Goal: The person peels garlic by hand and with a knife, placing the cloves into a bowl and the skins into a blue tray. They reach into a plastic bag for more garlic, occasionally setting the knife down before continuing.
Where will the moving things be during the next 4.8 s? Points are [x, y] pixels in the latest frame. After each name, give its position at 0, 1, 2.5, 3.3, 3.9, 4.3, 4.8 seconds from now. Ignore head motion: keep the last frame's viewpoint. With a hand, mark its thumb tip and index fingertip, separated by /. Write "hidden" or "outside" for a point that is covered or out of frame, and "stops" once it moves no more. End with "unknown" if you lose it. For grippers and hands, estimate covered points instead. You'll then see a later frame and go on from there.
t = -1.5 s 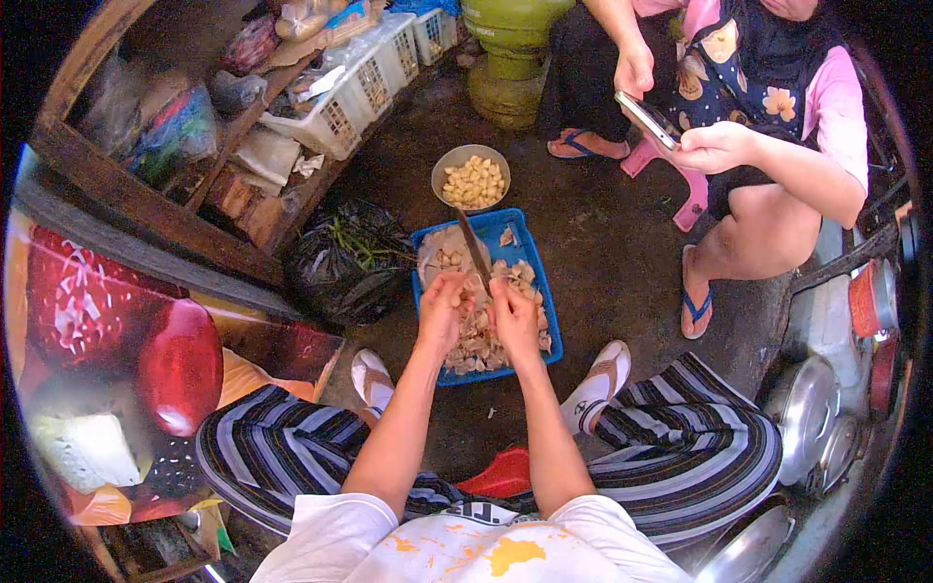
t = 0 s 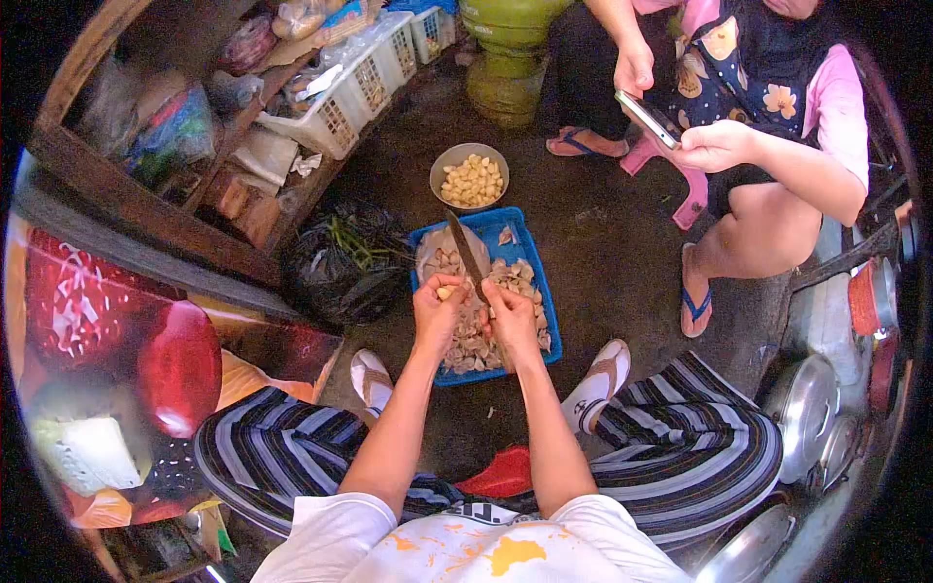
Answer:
kitchen knife with wooden handle: [477, 281] [486, 282] [522, 291] [521, 291] [516, 296] [512, 291] [512, 287]
left hand: [467, 285]/[462, 283] [467, 277]/[459, 274] [464, 264]/[457, 261] [458, 270]/[454, 263] [453, 276]/[452, 261] [449, 283]/[450, 263] [458, 263]/[454, 262]
right hand: [486, 284]/[480, 303] [495, 278]/[485, 299] [529, 285]/[522, 309] [527, 289]/[518, 304] [520, 290]/[513, 308] [518, 286]/[509, 303] [513, 289]/[515, 298]

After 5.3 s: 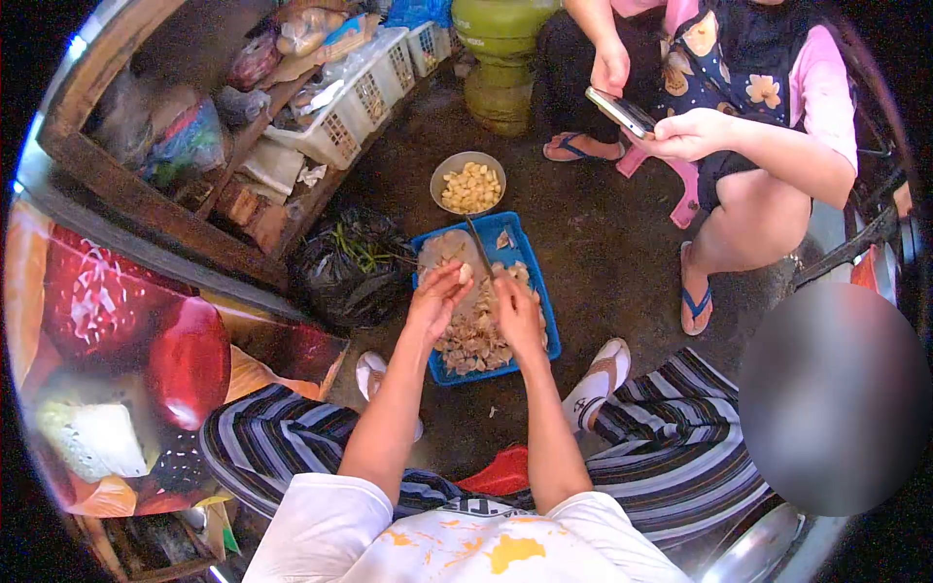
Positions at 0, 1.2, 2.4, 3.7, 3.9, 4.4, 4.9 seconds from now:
kitchen knife with wooden handle: [491, 278] [466, 276] [483, 274] [494, 280] [472, 283] [472, 283] [483, 288]
left hand: [454, 271]/[457, 264] [459, 285]/[454, 277] [475, 300]/[471, 275] [456, 283]/[454, 276] [455, 282]/[454, 276] [462, 284]/[459, 278] [462, 285]/[461, 277]
right hand: [497, 283]/[496, 283] [470, 288]/[474, 273] [493, 278]/[486, 301] [495, 284]/[497, 281] [482, 284]/[472, 301] [478, 285]/[471, 302] [490, 282]/[482, 301]

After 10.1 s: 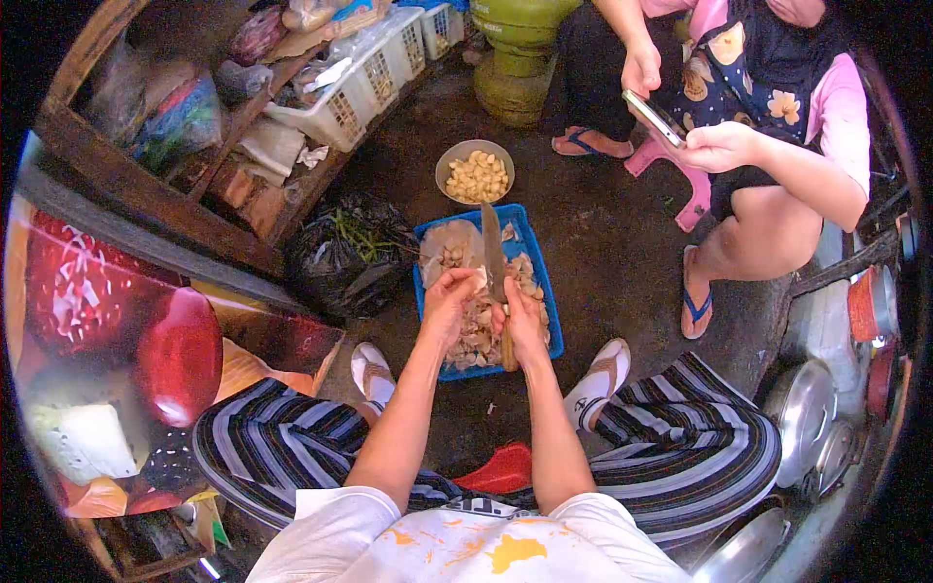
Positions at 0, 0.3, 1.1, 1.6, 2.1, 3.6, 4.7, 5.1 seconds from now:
kitchen knife with wooden handle: [499, 286] [501, 284] [479, 280] [485, 286] [495, 282] [517, 294] [534, 283] [530, 281]
left hand: [474, 278]/[475, 271] [469, 281]/[474, 272] [464, 276]/[462, 272] [464, 278]/[464, 275] [474, 281]/[471, 274] [463, 278]/[468, 278] [450, 167]/[464, 168] [467, 257]/[461, 260]
right hand: [511, 278]/[497, 300] [512, 276]/[501, 301] [489, 285]/[486, 308] [497, 281]/[490, 309] [507, 279]/[498, 302] [513, 295]/[524, 287] [528, 289]/[535, 287] [526, 287]/[530, 291]

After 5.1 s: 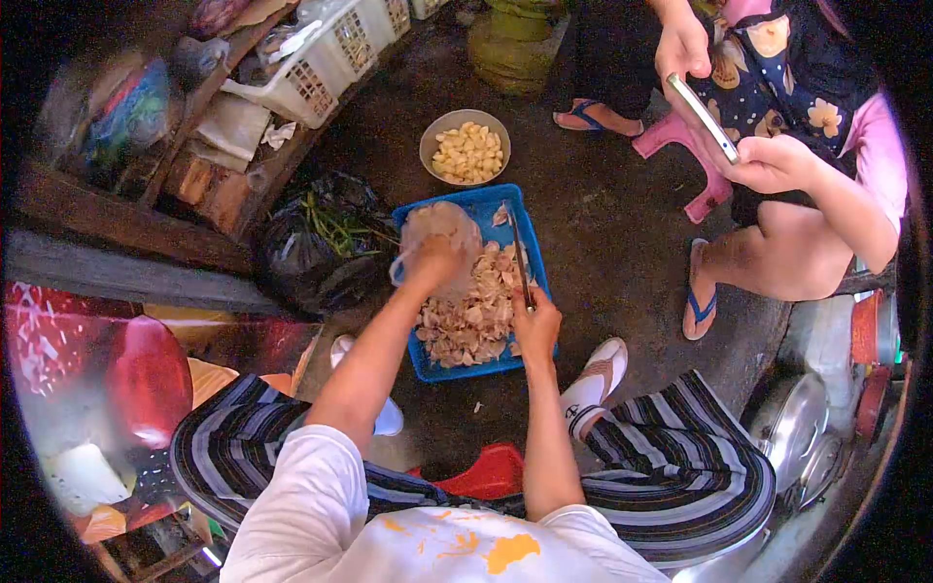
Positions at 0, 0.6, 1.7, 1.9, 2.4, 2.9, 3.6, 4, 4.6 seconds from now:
kitchen knife with wooden handle: [525, 281] [522, 283] [503, 281] [503, 288] [508, 299] [453, 298] [457, 301] [458, 296] [468, 313]
garlic clove: hidden hidden [461, 282] [467, 294] [474, 310] [438, 301] [433, 303] [448, 301] [447, 303]
left hand: [453, 246]/[447, 249] [457, 264]/[459, 255] [462, 282]/[458, 270] [472, 299]/[465, 285] [457, 312]/[459, 304] [444, 305]/[444, 294] [447, 305]/[445, 301] [452, 309]/[452, 301] [451, 308]/[446, 296]
right hand: [520, 289]/[525, 291] [517, 292]/[521, 292] [485, 286]/[485, 291] [481, 300]/[480, 292] [481, 315]/[477, 306] [469, 318]/[465, 297] [462, 312]/[455, 312] [467, 305]/[463, 325] [476, 300]/[464, 313]

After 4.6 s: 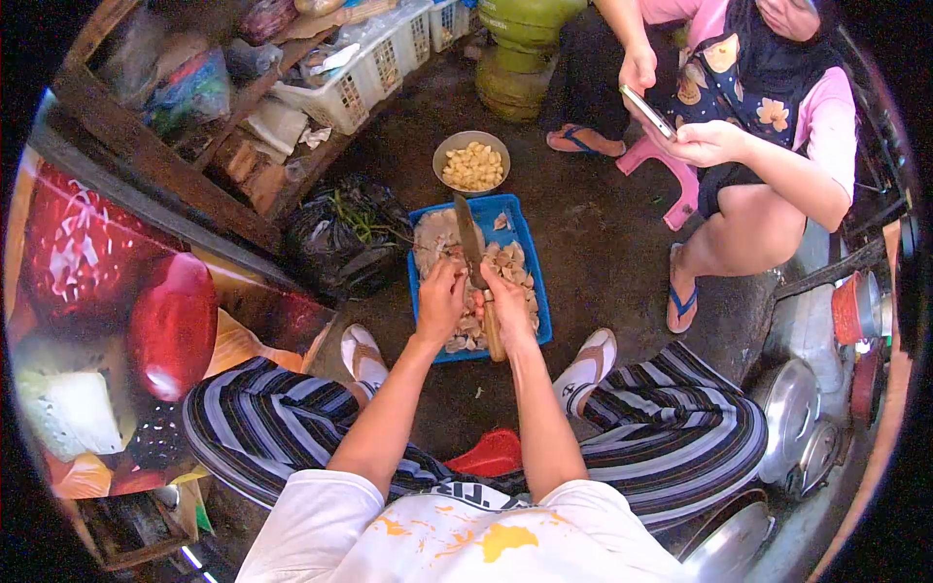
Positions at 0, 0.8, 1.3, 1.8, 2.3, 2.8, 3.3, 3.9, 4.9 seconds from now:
kitchen knife with wooden handle: [478, 277] [484, 260] [466, 269] [477, 274] [485, 271] [518, 278] [516, 268] [475, 256] [470, 257]
left hand: [463, 275]/[460, 265] [446, 264]/[445, 260] [449, 264]/[448, 260] [452, 265]/[454, 259] [460, 262]/[462, 255] [454, 221]/[460, 216] [462, 192]/[461, 188] [461, 254]/[458, 249] [460, 259]/[453, 254]
right hand: [486, 265]/[475, 279] [488, 268]/[488, 269] [474, 270]/[470, 294] [485, 266]/[477, 291] [495, 262]/[487, 287] [524, 267]/[512, 289] [511, 268]/[517, 270] [484, 263]/[474, 267] [472, 264]/[469, 257]

